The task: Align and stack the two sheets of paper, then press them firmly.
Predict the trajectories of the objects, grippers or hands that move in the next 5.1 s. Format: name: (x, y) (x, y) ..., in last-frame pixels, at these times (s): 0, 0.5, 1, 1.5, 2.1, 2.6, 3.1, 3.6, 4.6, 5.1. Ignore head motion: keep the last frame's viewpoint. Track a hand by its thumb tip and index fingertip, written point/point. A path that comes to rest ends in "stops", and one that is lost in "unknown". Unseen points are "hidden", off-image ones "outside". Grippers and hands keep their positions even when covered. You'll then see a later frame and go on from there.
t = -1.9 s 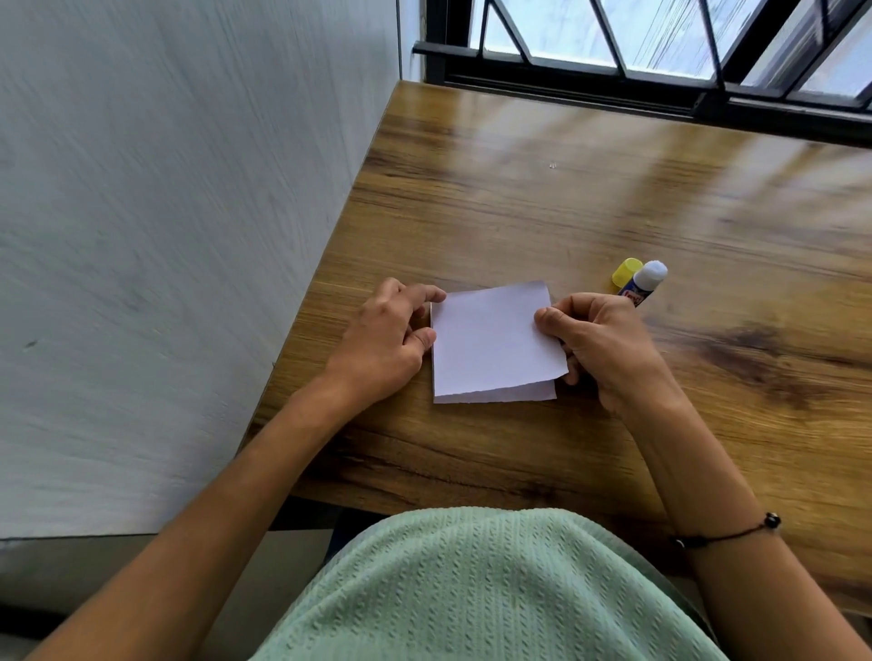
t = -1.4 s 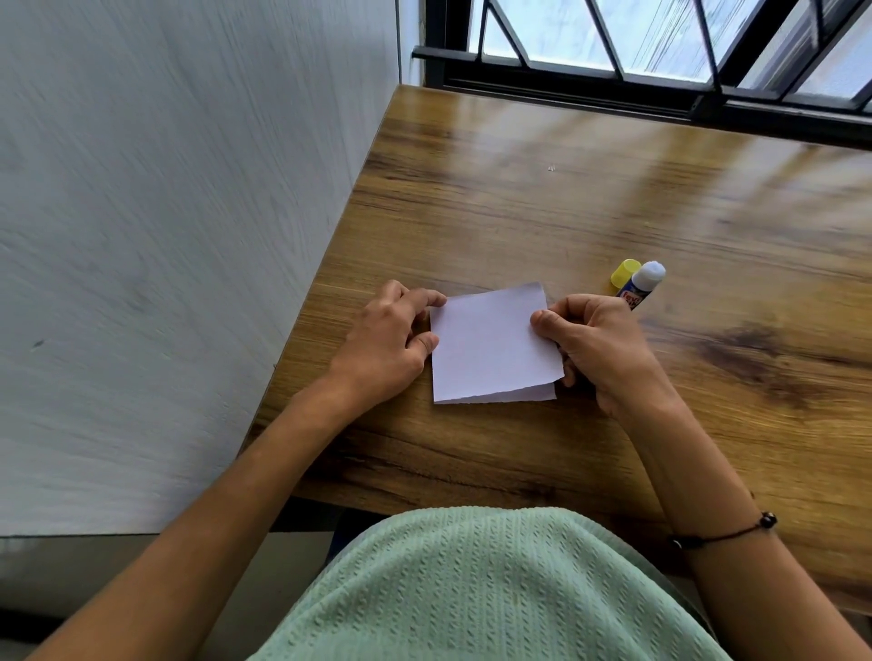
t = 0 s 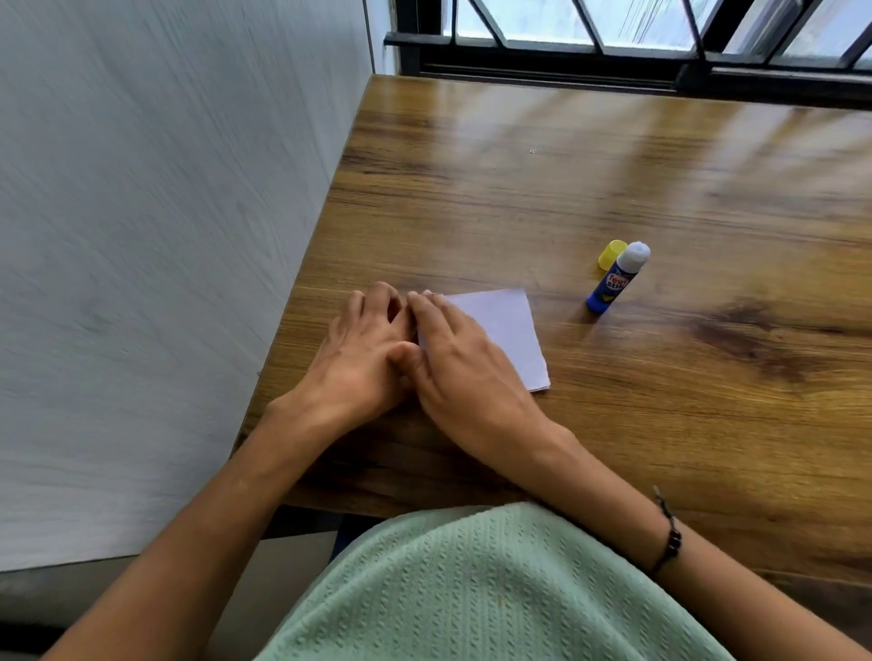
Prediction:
white square paper sheet: (488, 338) (479, 344) (479, 344) (479, 344) (476, 346) (480, 349) (478, 360) (460, 345) (467, 269) (490, 311)
left hand: (428, 360)/(430, 292) (440, 374)/(431, 291) (432, 379)/(429, 286) (441, 378)/(430, 293) (517, 309)/(498, 266) (517, 293)/(510, 297) (525, 278)/(516, 287) (457, 249)/(452, 259) (459, 173)/(464, 203) (462, 231)/(452, 182)
right hand: (387, 343)/(405, 287) (429, 360)/(457, 280) (408, 375)/(435, 290) (480, 360)/(517, 283) (525, 394)/(533, 387) (522, 378)/(531, 349) (511, 299)/(509, 319) (530, 320)/(540, 334) (540, 312)/(534, 333) (548, 269)/(536, 297)

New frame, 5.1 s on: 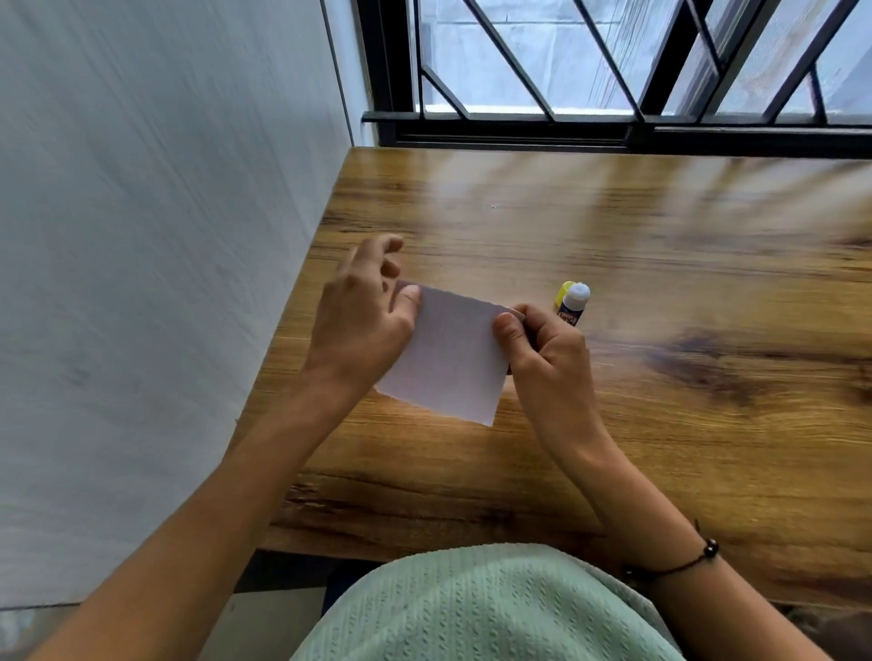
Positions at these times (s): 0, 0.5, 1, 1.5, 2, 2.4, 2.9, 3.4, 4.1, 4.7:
white square paper sheet: (446, 352) (456, 372) (434, 334) (437, 355) (427, 341) (455, 389) stops
left hand: (417, 281)/(407, 240) (467, 304)/(474, 307) (411, 247)/(413, 262) (475, 290)/(467, 293) (402, 255)/(409, 272) (404, 368)/(412, 325) (430, 395)/(428, 347) (424, 394)/(395, 340) (412, 393)/(394, 349) (414, 376)/(408, 324)
right hand: (497, 312)/(486, 338) (479, 314)/(484, 336) (503, 330)/(501, 339) (475, 296)/(481, 308) (500, 320)/(490, 325) (500, 327)/(484, 328) (440, 400)/(430, 354) (450, 391)/(487, 327) (456, 393)/(481, 331) (474, 386)/(480, 338)

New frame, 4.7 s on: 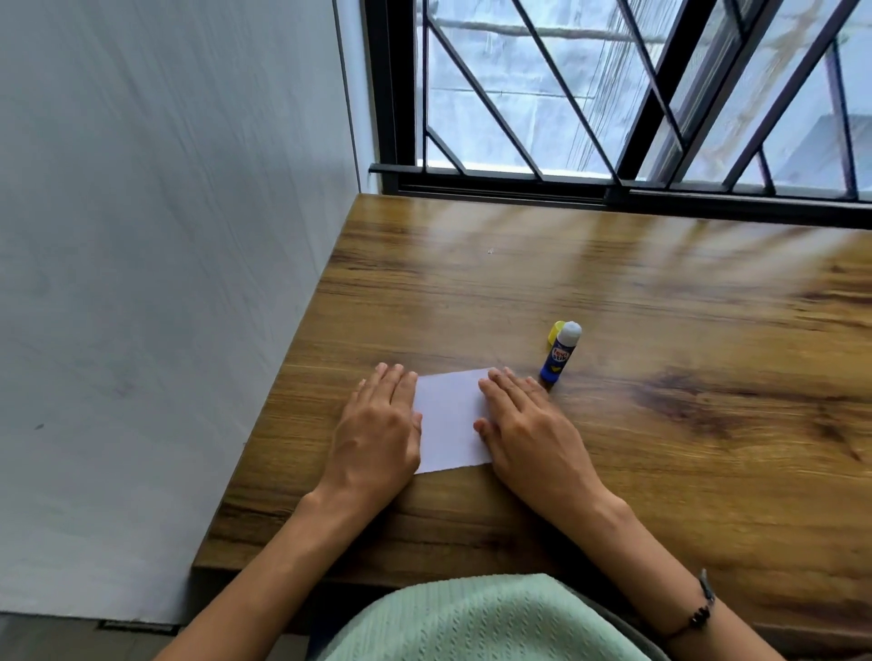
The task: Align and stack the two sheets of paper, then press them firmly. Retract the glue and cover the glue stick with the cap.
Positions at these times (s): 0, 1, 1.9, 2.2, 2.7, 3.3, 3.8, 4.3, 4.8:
blue glue stick: (560, 354) (543, 343) (545, 345) (544, 348) (542, 350) (541, 351) (542, 350) (537, 352) (535, 355)
left hand: (419, 405)/(413, 356) (548, 340)/(555, 330) (550, 338)/(557, 331) (548, 341)/(554, 332) (546, 341)/(549, 332) (546, 344)/(547, 332) (547, 342)/(550, 336) (541, 345)/(548, 336) (540, 348)/(541, 340)
right hand: (476, 415)/(481, 370) (576, 353)/(530, 377) (567, 359)/(523, 373) (549, 372)/(536, 363) (543, 380)/(536, 365) (540, 384)/(536, 365) (547, 378)/(532, 364) (541, 378)/(528, 366) (541, 380)/(523, 372)

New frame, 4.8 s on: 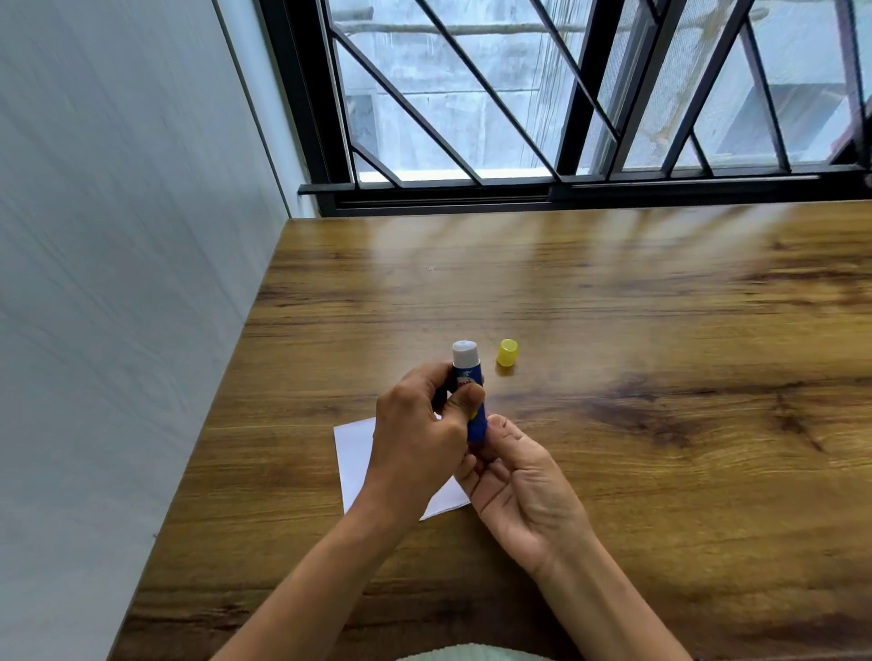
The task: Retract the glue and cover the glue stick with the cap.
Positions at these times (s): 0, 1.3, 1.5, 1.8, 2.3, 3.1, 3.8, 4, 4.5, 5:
blue glue stick: (470, 391) (474, 393) (474, 391) (472, 390) (475, 393) (476, 398) (454, 390) (445, 395) (448, 397) (461, 401)
yellow glue stick cap: (507, 353) (507, 353) (507, 353) (507, 353) (507, 353) (507, 353) (507, 353) (507, 353) (496, 338) (487, 356)
left hand: (476, 382)/(478, 371) (480, 383)/(481, 376) (480, 381)/(481, 378) (480, 379)/(482, 368) (484, 381)/(485, 374) (484, 390)/(484, 389) (461, 377)/(471, 380) (459, 377)/(469, 386) (468, 382)/(471, 395) (487, 389)/(479, 406)
right hand: (481, 418)/(462, 410) (494, 402)/(450, 403) (487, 409)/(447, 421) (480, 417)/(460, 400) (482, 422)/(469, 406) (493, 408)/(450, 415) (489, 380)/(488, 367) (506, 349)/(496, 314) (491, 348)/(484, 326) (490, 361)/(467, 331)

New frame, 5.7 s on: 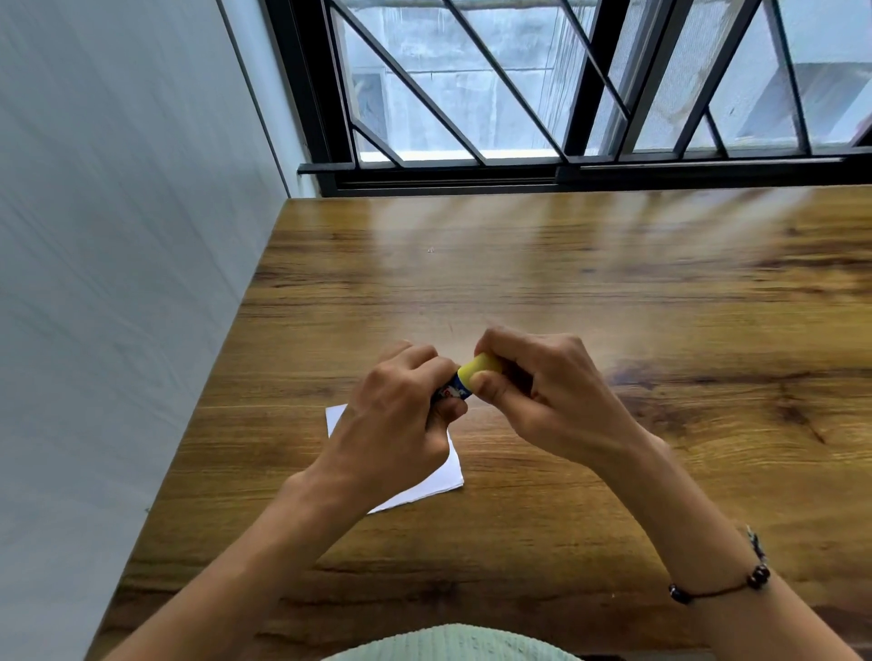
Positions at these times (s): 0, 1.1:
blue glue stick: (448, 393) (471, 374)
yellow glue stick cap: (480, 371) (474, 344)
left hand: (456, 394)/(456, 387) (472, 374)/(487, 359)
right hand: (467, 370)/(486, 377) (463, 356)/(469, 335)

